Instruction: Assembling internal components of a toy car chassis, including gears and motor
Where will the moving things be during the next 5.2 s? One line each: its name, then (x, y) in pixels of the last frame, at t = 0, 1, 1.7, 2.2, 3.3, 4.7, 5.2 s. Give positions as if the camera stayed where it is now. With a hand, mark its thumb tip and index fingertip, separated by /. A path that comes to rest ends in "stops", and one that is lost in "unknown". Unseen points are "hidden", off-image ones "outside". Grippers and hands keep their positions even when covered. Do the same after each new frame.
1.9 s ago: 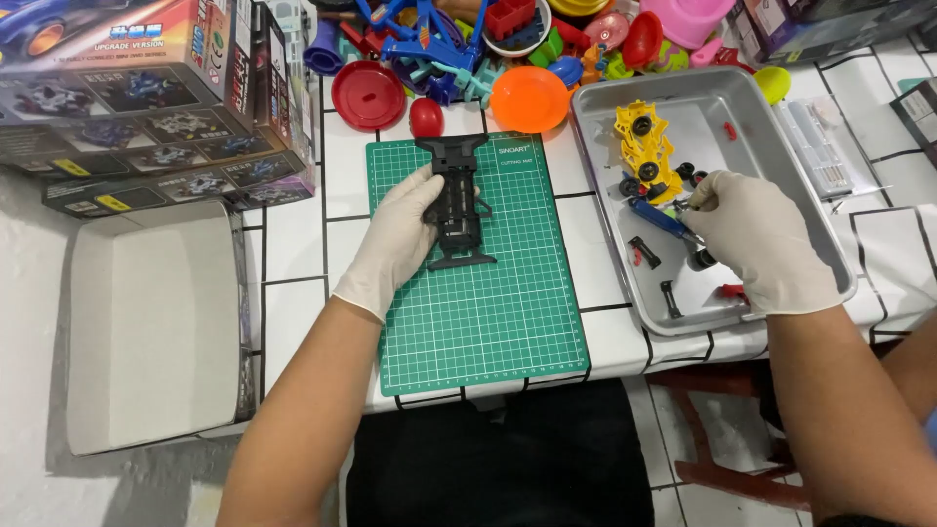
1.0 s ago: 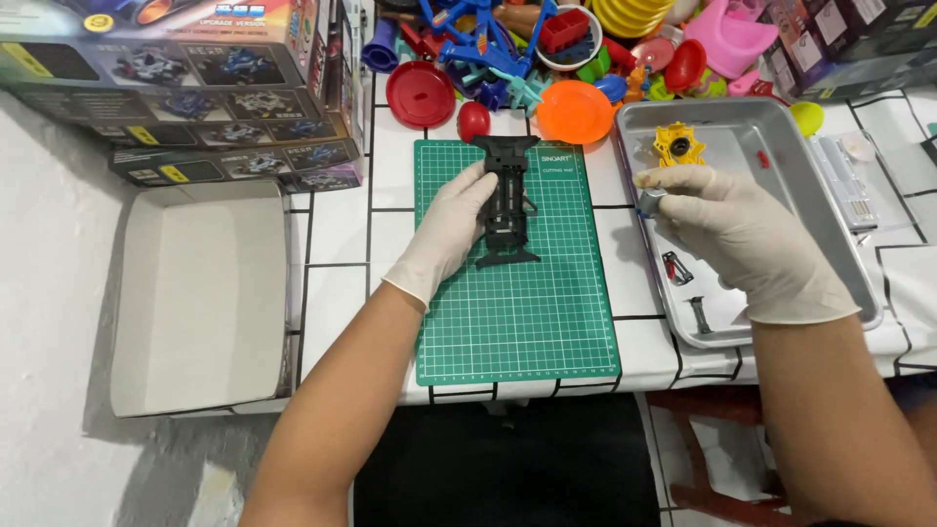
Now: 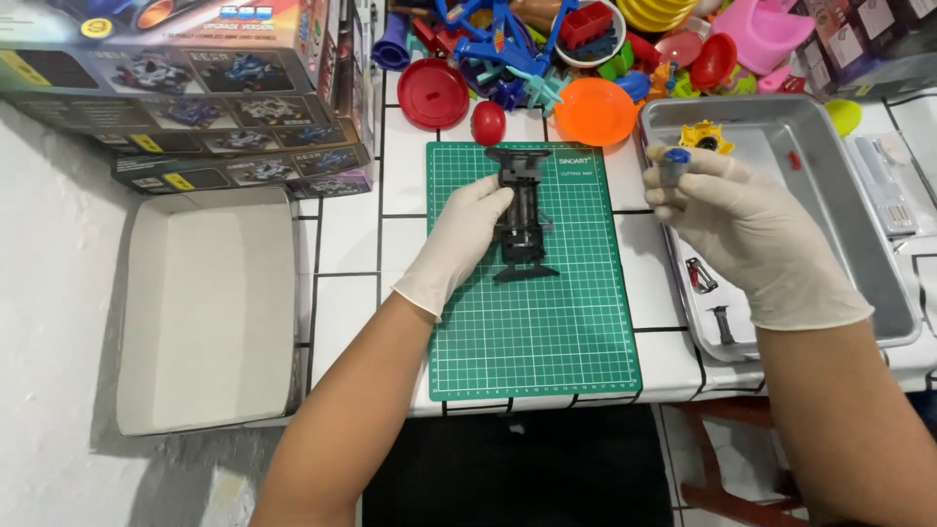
black toy car chassis: (521, 214) (520, 217) (530, 219) (512, 217) (497, 189) stops
small silver motor with blue cap: (672, 165) (836, 245) (823, 255) (667, 235) (605, 203) (583, 213) (593, 216)
left hand: (511, 190)/(535, 182) (506, 195)/(483, 173) (506, 185)/(498, 152) (522, 230)/(552, 236) (564, 247)/(556, 233) (580, 220)/(581, 204) (586, 234)/(596, 206)
right hand: (676, 182)/(650, 156) (835, 259)/(828, 247) (840, 279)/(838, 266) (656, 258)/(659, 236) (604, 210)/(595, 182) (582, 229)/(592, 186) (584, 224)/(597, 197)

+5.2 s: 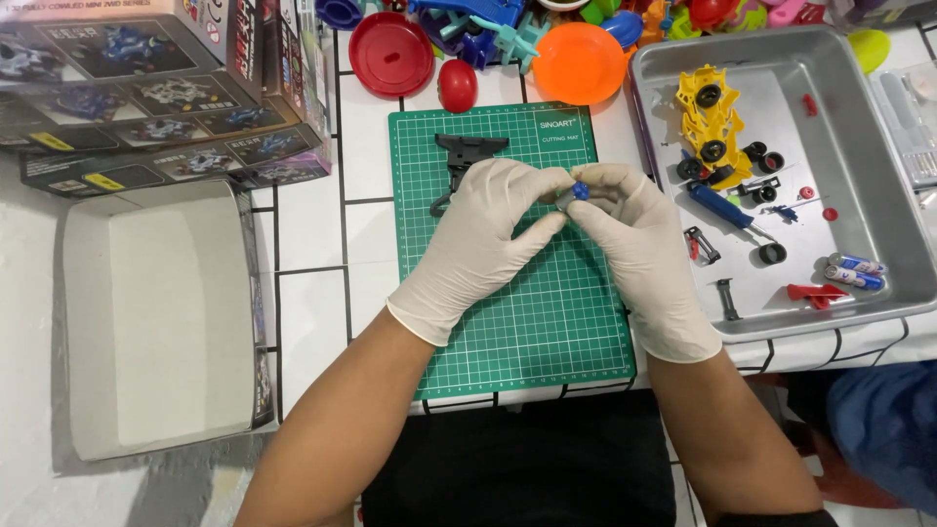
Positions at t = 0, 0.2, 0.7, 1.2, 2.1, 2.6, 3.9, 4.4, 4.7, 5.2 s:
small silver motor with blue cap: (577, 193) (571, 192) (562, 206) (556, 209) (558, 213) (553, 216) (550, 219) (526, 150) (507, 149) (513, 154)
left hand: (569, 216)/(578, 183) (565, 209)/(571, 183) (551, 214)/(561, 196) (549, 219)/(554, 207) (550, 227)/(551, 209) (553, 228)/(549, 210) (548, 232)/(546, 218) (530, 155)/(539, 147) (507, 152)/(518, 148) (519, 160)/(516, 157)
right hand: (569, 203)/(582, 169) (566, 200)/(580, 170) (571, 196)/(567, 191) (561, 199)/(559, 192) (565, 195)/(560, 196) (552, 202)/(555, 203) (551, 204)/(556, 208) (550, 182)/(559, 121) (513, 170)/(533, 145) (525, 172)/(539, 154)

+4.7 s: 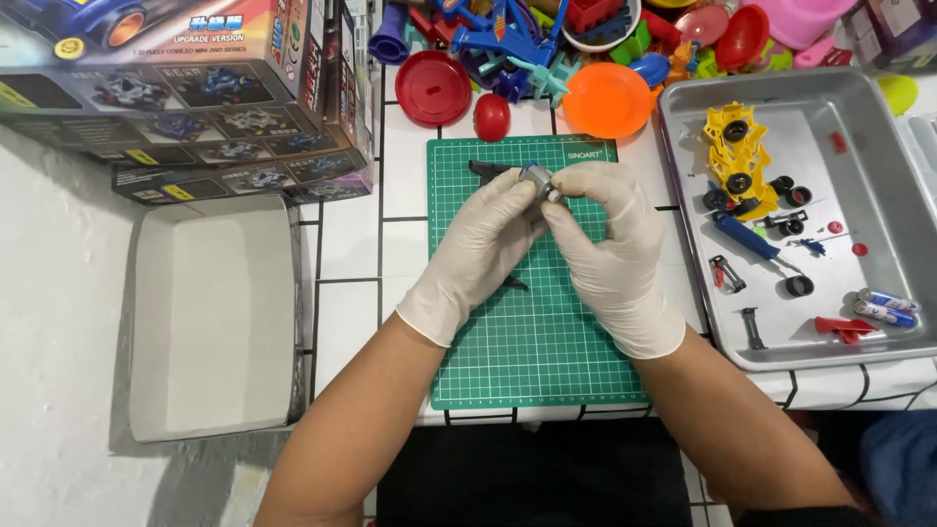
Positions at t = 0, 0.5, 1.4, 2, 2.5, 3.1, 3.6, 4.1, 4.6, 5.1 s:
small silver motor with blue cap: (537, 180) (543, 185) (552, 192) (561, 194) (531, 217) (509, 241) (507, 243) (503, 244) stops
left hand: (537, 183)/(547, 179) (548, 191)/(545, 188) (554, 194)/(550, 157) (498, 164)/(497, 142) (479, 207)/(476, 215) (482, 217)/(492, 214) (487, 228)/(491, 240) (491, 231)/(498, 240) (496, 232)/(499, 242) (497, 238)/(496, 248)
right hand: (542, 200)/(561, 178) (553, 202)/(567, 186) (564, 197)/(561, 178) (557, 205)/(553, 175) (528, 231)/(534, 201) (516, 251)/(503, 228) (513, 251)/(500, 230) (506, 254)/(499, 232) (507, 257)/(496, 238) (512, 255)/(498, 242)

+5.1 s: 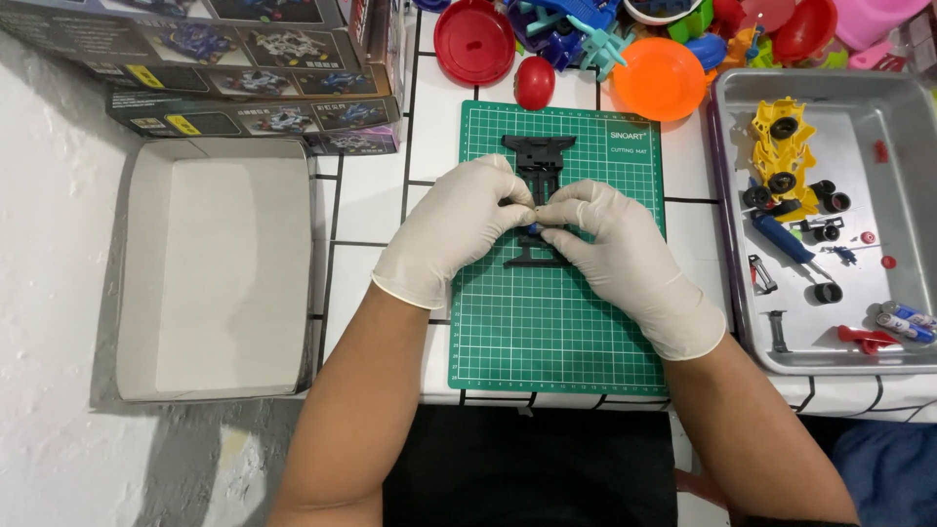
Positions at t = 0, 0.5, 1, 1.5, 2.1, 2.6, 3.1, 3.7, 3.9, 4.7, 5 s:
black toy car chassis: (537, 201) (535, 201) (535, 201) (538, 200) (536, 200) (543, 200) (562, 206) (587, 188) (590, 181) (596, 189) (595, 199)
small silver motor with blue cap: (536, 228) (534, 229) (534, 229) (536, 230) (539, 225) (545, 222) (556, 229) (579, 219) (578, 210) (581, 220) (585, 228)
left hand: (533, 215)/(531, 225) (529, 216)/(533, 218) (528, 217)/(531, 215) (529, 218)/(531, 215) (532, 222)/(531, 216) (540, 218)/(535, 205) (554, 215)/(553, 169) (576, 199)/(578, 145) (577, 173)/(568, 131) (603, 184)/(609, 152) (602, 191)/(611, 157)
right hand: (547, 234)/(534, 219) (547, 235)/(532, 223) (548, 236)/(534, 225) (549, 229)/(530, 215) (550, 229)/(534, 199) (598, 195)/(597, 170) (583, 204)/(582, 204) (598, 191)/(600, 184) (605, 179)/(611, 170) (614, 179)/(642, 113) (615, 179)/(640, 117)

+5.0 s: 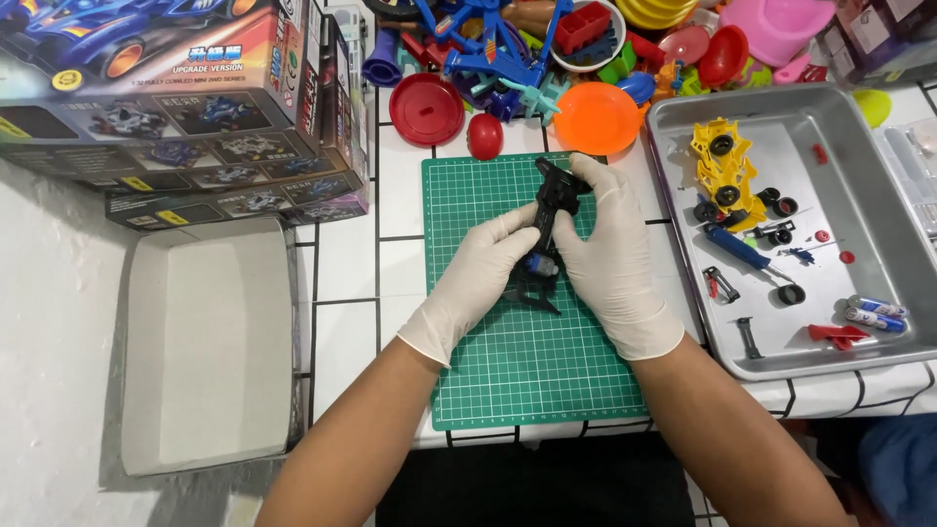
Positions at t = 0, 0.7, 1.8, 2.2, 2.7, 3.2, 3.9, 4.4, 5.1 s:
black toy car chassis: (546, 237) (539, 248) (534, 251) (515, 231) (505, 225) (511, 227) (518, 208) (518, 209) (532, 222)
small silver motor with blue cap: (542, 265) (533, 279) (528, 278) (512, 256) (503, 251) (512, 251) (518, 234) (519, 237) (531, 247)
left hand: (546, 231)/(554, 198) (558, 226)/(560, 209) (553, 230)/(558, 201) (506, 201)/(523, 183) (494, 199)/(520, 192) (496, 198)/(526, 200) (500, 177)/(542, 178) (502, 185)/(537, 186) (516, 191)/(555, 198)
right hand: (565, 216)/(576, 160) (558, 230)/(556, 178) (545, 224)/(556, 177) (577, 203)/(621, 140) (608, 210)/(650, 140) (719, 189)/(634, 131) (728, 192)/(659, 133) (786, 186)/(732, 199) (785, 270)/(776, 250)

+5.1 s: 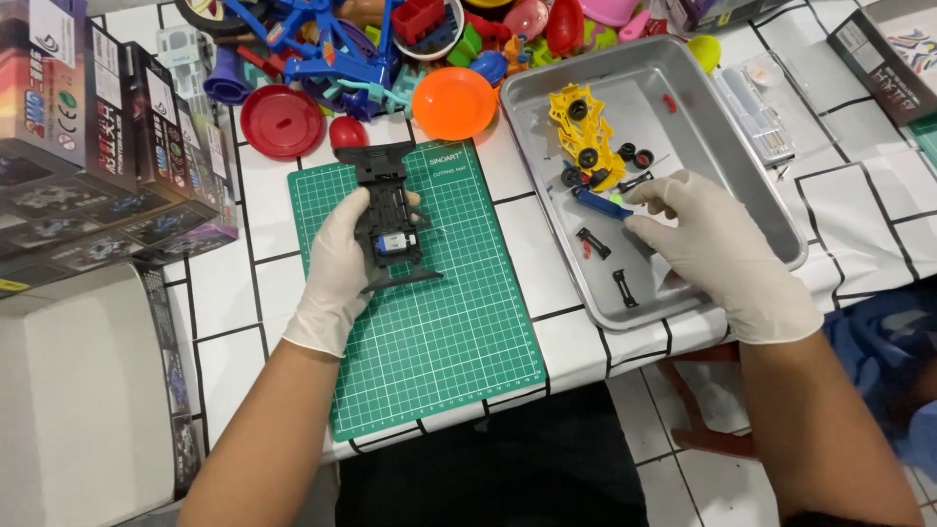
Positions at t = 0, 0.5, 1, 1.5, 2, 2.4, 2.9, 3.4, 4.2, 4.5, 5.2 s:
black toy car chassis: (388, 217) (391, 216) (391, 217) (393, 219) (392, 223) (370, 226) (370, 228) (383, 228) (383, 239) (383, 240) (382, 261)
small silver motor with blue cap: (392, 242) (394, 243) (394, 244) (395, 245) (397, 249) (377, 250) (376, 256) (387, 250) (385, 259) (385, 261) hidden
blue-handled screwdriver: (605, 205) (630, 185) (639, 209) (621, 229) stops
metal axle with black wheel: (639, 190) (639, 190) (639, 190) (632, 185) (621, 176) (633, 189) (651, 196) (637, 183) (613, 160) (527, 179) (405, 193)
left hand: (361, 189)/(408, 189) (363, 189)/(412, 192) (363, 189)/(410, 190) (364, 190)/(413, 193) (365, 194)/(413, 197) (347, 201)/(384, 201) (362, 206)/(380, 214) (358, 208)/(344, 196) (353, 216)/(346, 194) (363, 205)/(341, 189) (398, 214)/(389, 207)
right hand: (634, 220)/(630, 201) (654, 202)/(647, 200) (661, 215)/(657, 213) (630, 199)/(616, 174) (626, 178)/(618, 167) (645, 193)/(625, 181) (643, 167)/(629, 187) (631, 204)/(629, 227) (594, 180)/(598, 194) (513, 163)/(515, 175) (408, 167)/(405, 175)

